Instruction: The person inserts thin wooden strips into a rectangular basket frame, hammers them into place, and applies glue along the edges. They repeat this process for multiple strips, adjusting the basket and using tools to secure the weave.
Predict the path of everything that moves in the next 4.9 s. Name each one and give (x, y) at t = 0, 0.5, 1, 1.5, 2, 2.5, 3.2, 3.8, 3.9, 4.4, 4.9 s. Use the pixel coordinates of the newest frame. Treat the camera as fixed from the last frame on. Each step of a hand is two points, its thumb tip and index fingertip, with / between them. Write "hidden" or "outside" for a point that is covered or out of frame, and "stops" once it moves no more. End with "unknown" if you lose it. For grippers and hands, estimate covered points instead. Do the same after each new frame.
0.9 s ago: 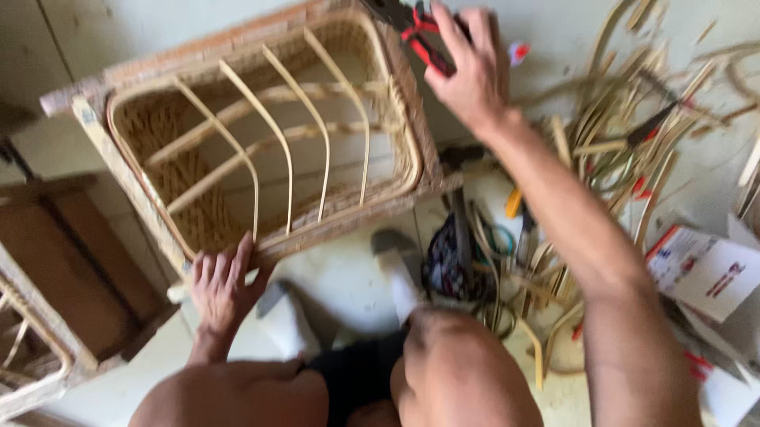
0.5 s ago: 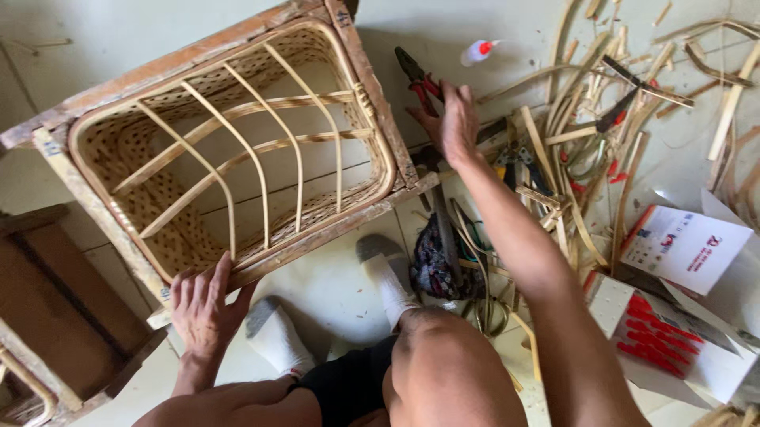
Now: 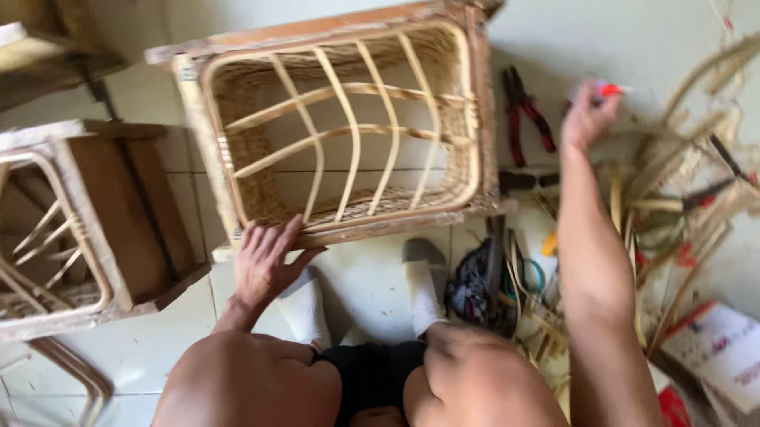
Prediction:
woven basket in wooden frame: (338, 128) (325, 143) (358, 137) (353, 135) (348, 140) (351, 144) (345, 151) (339, 148) (336, 151) stops
glue bottle with red cap: (597, 95) (275, 96) (201, 86) (185, 84) (258, 66) (260, 68) (384, 33) (415, 19) (427, 18) (490, 28) (486, 31)
left hand: (313, 250)/(297, 217) (238, 190)/(193, 168) (242, 123)/(194, 95) (238, 123)/(195, 94) (234, 123)/(198, 95) (234, 126)/(198, 97) (226, 127)/(209, 108) (226, 128)/(209, 110) (224, 130)/(208, 111) (221, 134)/(211, 118) (221, 138)/(210, 120)
right hand: (587, 66)/(593, 70) (351, 109)/(350, 70) (311, 93)/(292, 54) (306, 83)/(284, 52) (350, 68)/(339, 42) (361, 72)/(341, 44) (441, 46)/(430, 20) (468, 44)/(456, 16) (478, 43)/(465, 15) (505, 53)/(512, 23) (501, 63)/(509, 35)

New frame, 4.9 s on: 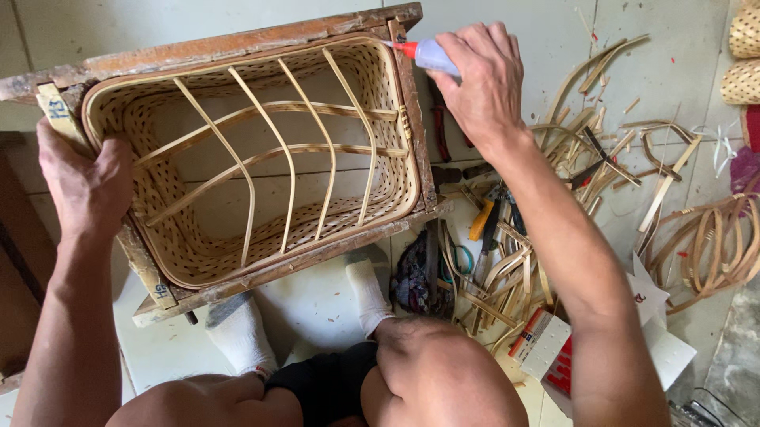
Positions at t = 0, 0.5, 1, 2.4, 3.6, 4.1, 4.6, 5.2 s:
woven basket in wooden frame: (255, 160) (250, 159) (254, 160) (236, 144) (262, 161) (255, 164) (261, 158) (260, 156)
glue bottle with red cap: (432, 55) (416, 131) (433, 167) (430, 200) (115, 216) (69, 233) (69, 201) (69, 162)
left hand: (105, 154)/(86, 131) (104, 154)/(83, 134) (101, 164)/(85, 142) (86, 142)/(89, 151) (164, 274)/(92, 263) (156, 266)/(94, 253) (161, 265)/(97, 249) (162, 265)/(101, 248)
right hand: (434, 75)/(442, 48) (420, 135)/(418, 141) (433, 165)/(430, 170) (433, 202)/(432, 207) (127, 192)/(96, 195) (83, 208)/(49, 213) unknown

